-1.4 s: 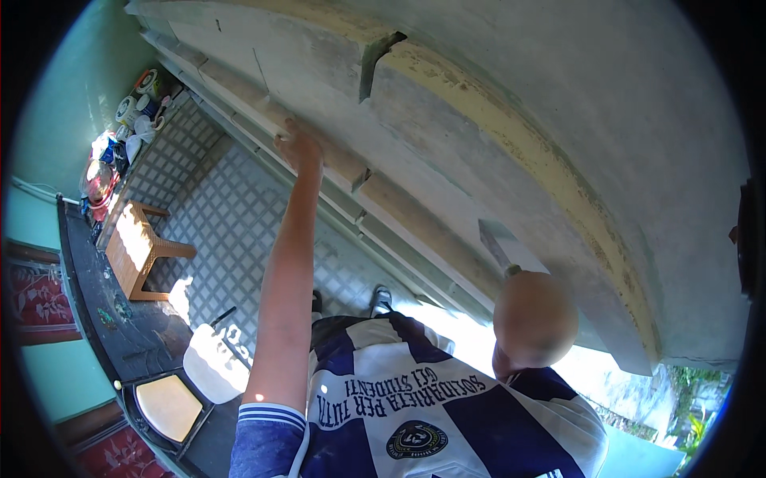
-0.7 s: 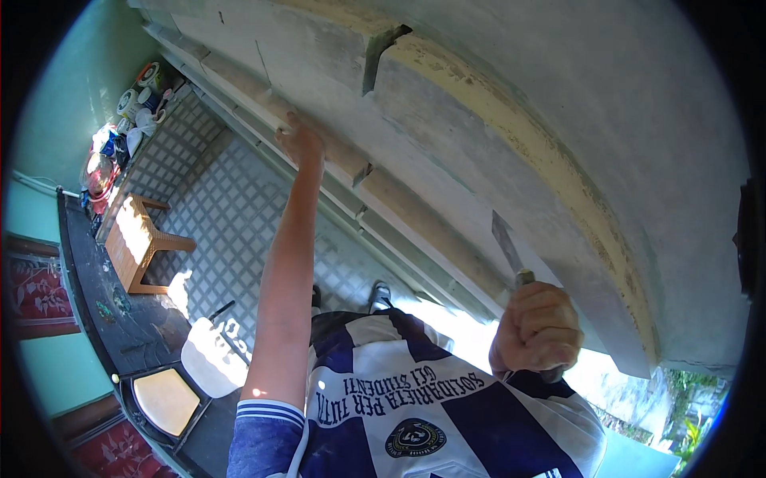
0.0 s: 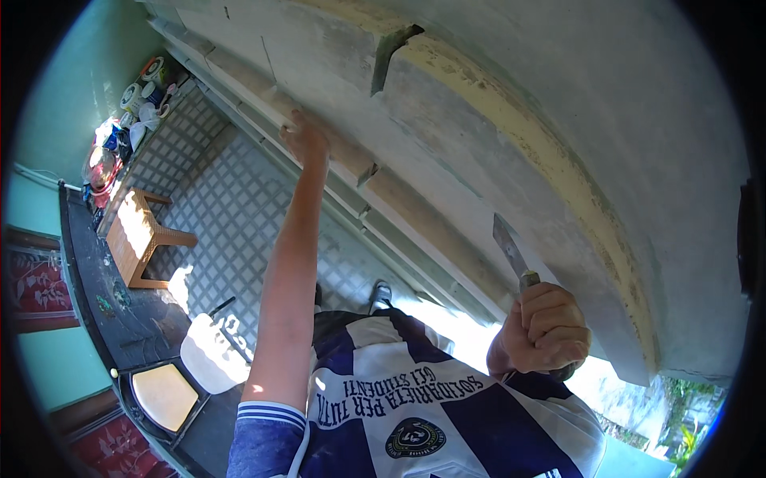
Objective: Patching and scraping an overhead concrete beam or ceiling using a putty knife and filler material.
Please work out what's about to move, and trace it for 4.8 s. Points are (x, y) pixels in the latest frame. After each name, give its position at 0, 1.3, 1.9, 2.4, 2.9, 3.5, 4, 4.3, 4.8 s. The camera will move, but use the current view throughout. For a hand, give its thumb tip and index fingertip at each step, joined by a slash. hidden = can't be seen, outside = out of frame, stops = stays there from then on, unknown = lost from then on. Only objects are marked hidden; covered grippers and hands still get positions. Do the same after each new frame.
metal putty knife: (521, 266) (508, 256) (517, 258) (513, 257) (520, 261) (514, 258) (516, 256) (517, 260) (510, 251)
right hand: (555, 347)/(532, 338) (558, 341)/(527, 324) (566, 355)/(537, 339) (576, 342)/(543, 337) (576, 349)/(543, 336) (564, 343)/(530, 333) (578, 330)/(545, 327) (526, 323)/(539, 332) (570, 328)/(536, 319)

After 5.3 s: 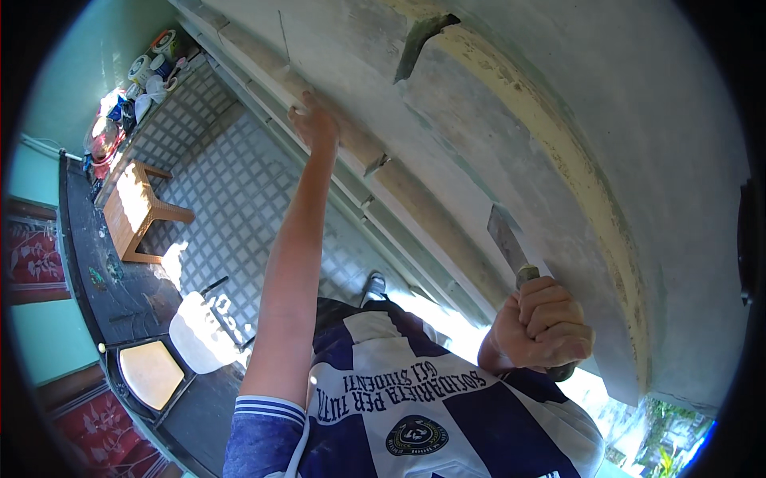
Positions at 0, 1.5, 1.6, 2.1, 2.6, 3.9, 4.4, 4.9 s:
metal putty knife: (518, 262) (507, 255) (527, 262) (521, 263) (521, 263) (516, 266) (516, 260) (519, 280)
left hand: (303, 92)/(290, 110) (305, 92)/(293, 111) (305, 92)/(292, 111) (305, 93)/(290, 111) (305, 93)/(291, 110) (296, 105)/(283, 117) (279, 280)/(276, 266) (333, 226)/(320, 215)
right hand: (569, 345)/(537, 339) (544, 341)/(528, 338) (565, 374)/(540, 353) (560, 364)/(531, 345) (558, 357)/(531, 343) (563, 334)/(529, 324) (511, 319)/(504, 326) (520, 348)/(512, 332)

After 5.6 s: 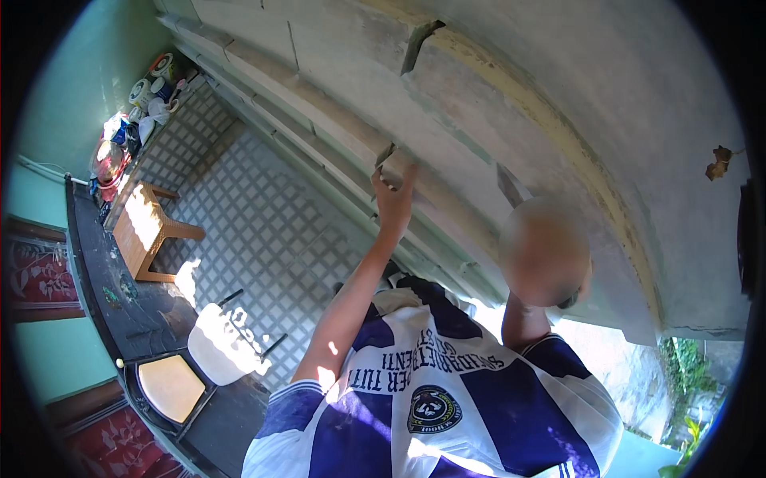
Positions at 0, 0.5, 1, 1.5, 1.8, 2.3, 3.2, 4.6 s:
metal putty knife: (515, 197) (513, 195) (519, 206) (515, 205) (517, 207) (519, 209) (517, 204) (520, 212)
right hand: (565, 258)/(539, 254) (575, 268)/(543, 264) (564, 271)/(536, 265) (560, 257)/(533, 256) (559, 251)/(532, 254) (560, 256)/(533, 257) (533, 255)/(525, 258) (525, 263)/(517, 272)

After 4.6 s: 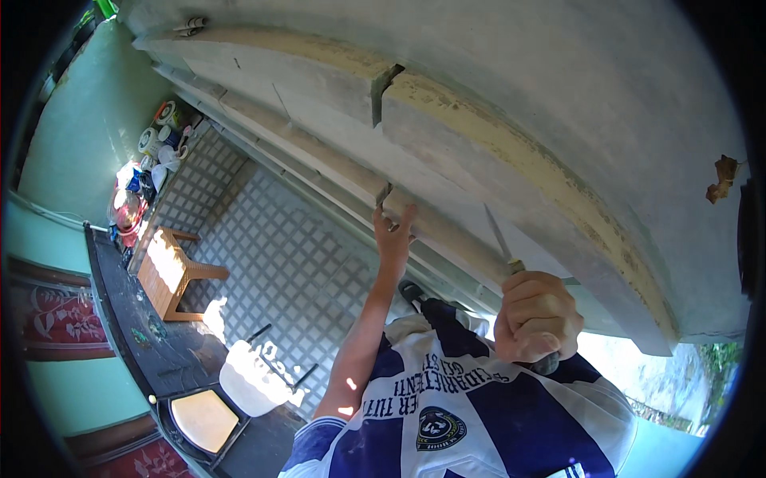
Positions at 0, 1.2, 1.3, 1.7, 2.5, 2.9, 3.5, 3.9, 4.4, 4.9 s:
metal putty knife: (507, 255) (499, 242) (494, 247) (503, 249) (491, 244) (516, 260) (505, 250) (499, 265) (500, 246) (503, 258)
right hand: (512, 310)/(509, 314) (515, 299)/(514, 302) (506, 305)/(509, 308) (519, 291)/(516, 299) (506, 283)/(510, 295) (539, 335)/(527, 326) (514, 311)/(514, 314) (505, 322)/(503, 316) (514, 292)/(513, 301) (514, 297)/(513, 306)

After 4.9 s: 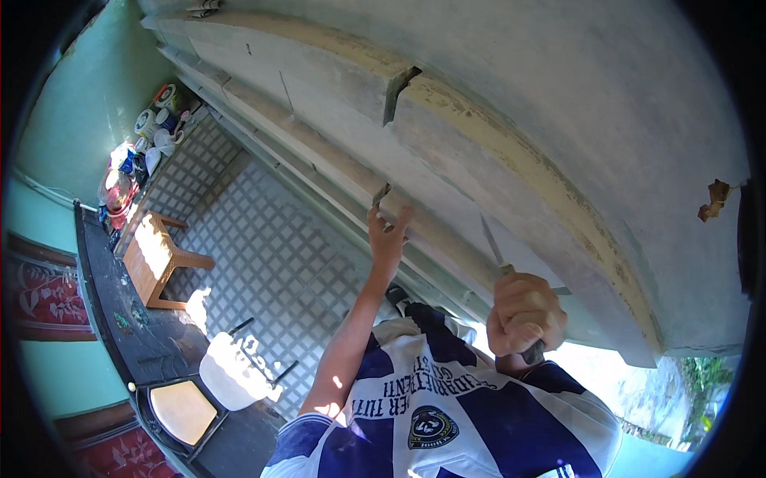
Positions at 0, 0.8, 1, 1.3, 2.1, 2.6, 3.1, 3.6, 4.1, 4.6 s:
metal putty knife: (500, 261) (499, 254) (492, 247) (496, 253) (498, 243) (501, 243) (492, 238) (500, 244) (486, 236) (493, 240)
right hand: (510, 298)/(506, 308) (509, 281)/(506, 297) (497, 278)/(497, 291) (504, 285)/(499, 297) (517, 296)/(503, 293) (523, 304)/(511, 303) (513, 279)/(505, 291) (526, 302)/(512, 300) (509, 274)/(501, 283) (506, 280)/(499, 296)

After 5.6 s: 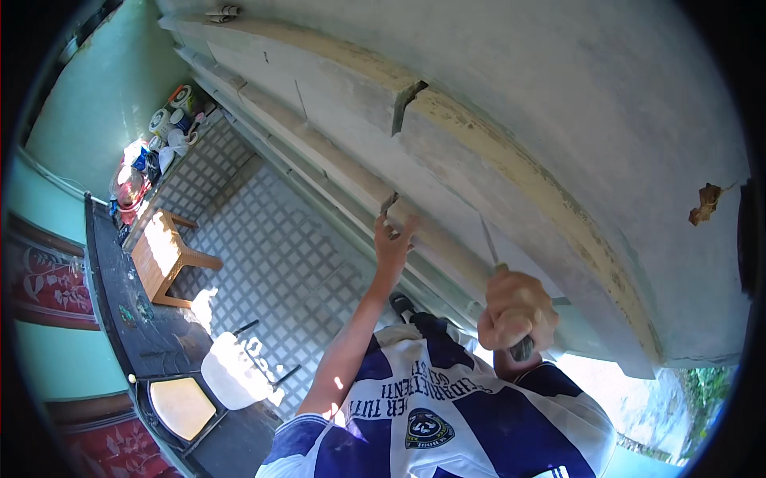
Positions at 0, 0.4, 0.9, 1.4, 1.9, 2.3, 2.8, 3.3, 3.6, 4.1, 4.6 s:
metal putty knife: (497, 261) (480, 243) (492, 253) (484, 242) (492, 256) (467, 228) (491, 249) (481, 251) (485, 253) (480, 272) (496, 334)
left hand: (414, 219)/(390, 213) (413, 220)/(391, 213) (415, 220)/(391, 213) (419, 218)/(393, 211) (420, 219)/(393, 214) (419, 218)/(395, 211) (420, 219)/(394, 212) (420, 219)/(394, 212) (418, 220)/(393, 213) (398, 238)/(371, 214) (418, 210)/(401, 170)
right hand: (495, 284)/(497, 297) (484, 283)/(486, 295) (497, 309)/(492, 307) (502, 291)/(497, 298) (520, 309)/(508, 309) (494, 245)/(490, 271) (506, 298)/(504, 305) (498, 292)/(493, 302) (502, 276)/(492, 295) (479, 296)/(476, 307) (470, 319)/(483, 324)

